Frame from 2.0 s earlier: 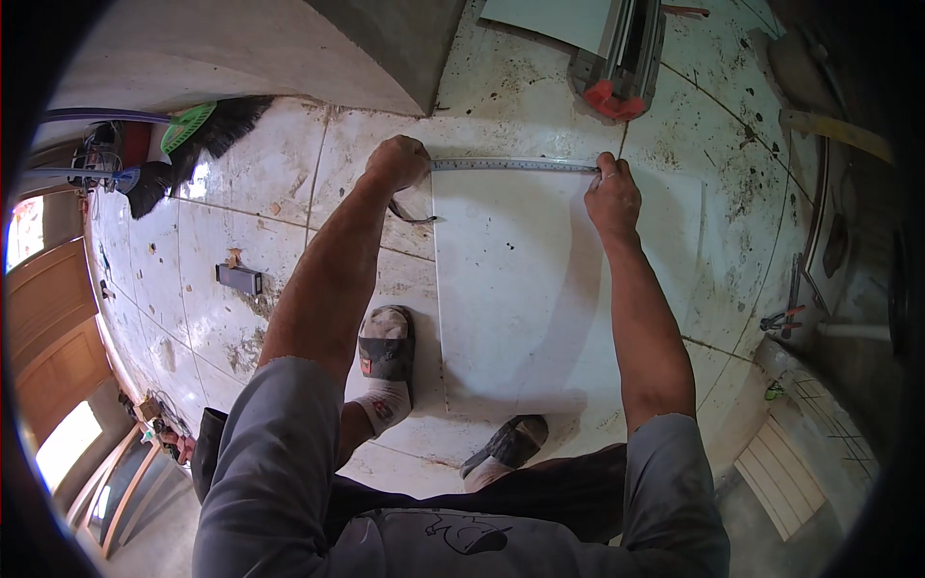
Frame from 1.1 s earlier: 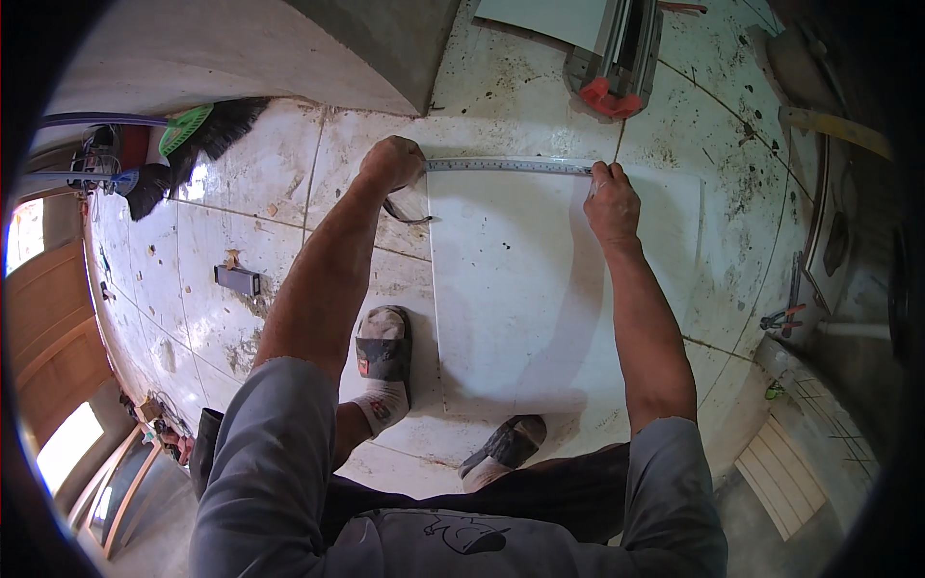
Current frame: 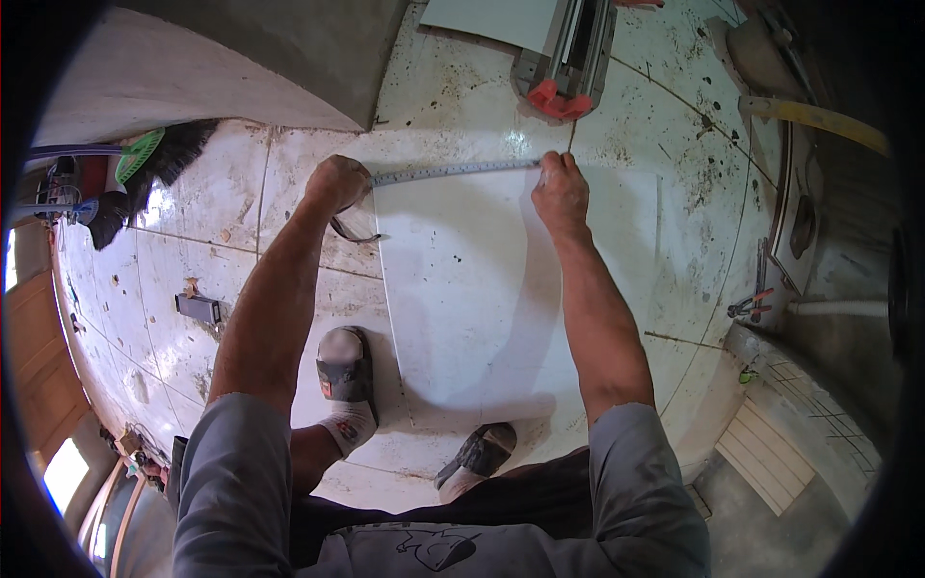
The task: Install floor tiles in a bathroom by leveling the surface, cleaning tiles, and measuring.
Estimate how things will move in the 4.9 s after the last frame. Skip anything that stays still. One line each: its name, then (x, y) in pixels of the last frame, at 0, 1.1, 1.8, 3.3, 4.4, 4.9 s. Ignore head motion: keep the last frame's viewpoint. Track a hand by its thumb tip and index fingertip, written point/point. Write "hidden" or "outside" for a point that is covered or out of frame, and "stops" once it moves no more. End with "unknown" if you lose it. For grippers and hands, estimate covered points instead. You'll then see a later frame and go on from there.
tape measure with wrist strap: (437, 171) (437, 169) (420, 333) (457, 436) (453, 417) (455, 415)
left hand: (363, 185)/(367, 182) (362, 184)/(363, 180) (350, 338)/(353, 332) (414, 424)/(416, 417) (405, 420)/(403, 410) (405, 417)/(404, 407)
right hand: (545, 180)/(547, 166) (546, 175)/(550, 162) (529, 325)/(532, 321) (535, 459)/(538, 455) (530, 417)/(531, 412) (537, 415)/(537, 413)

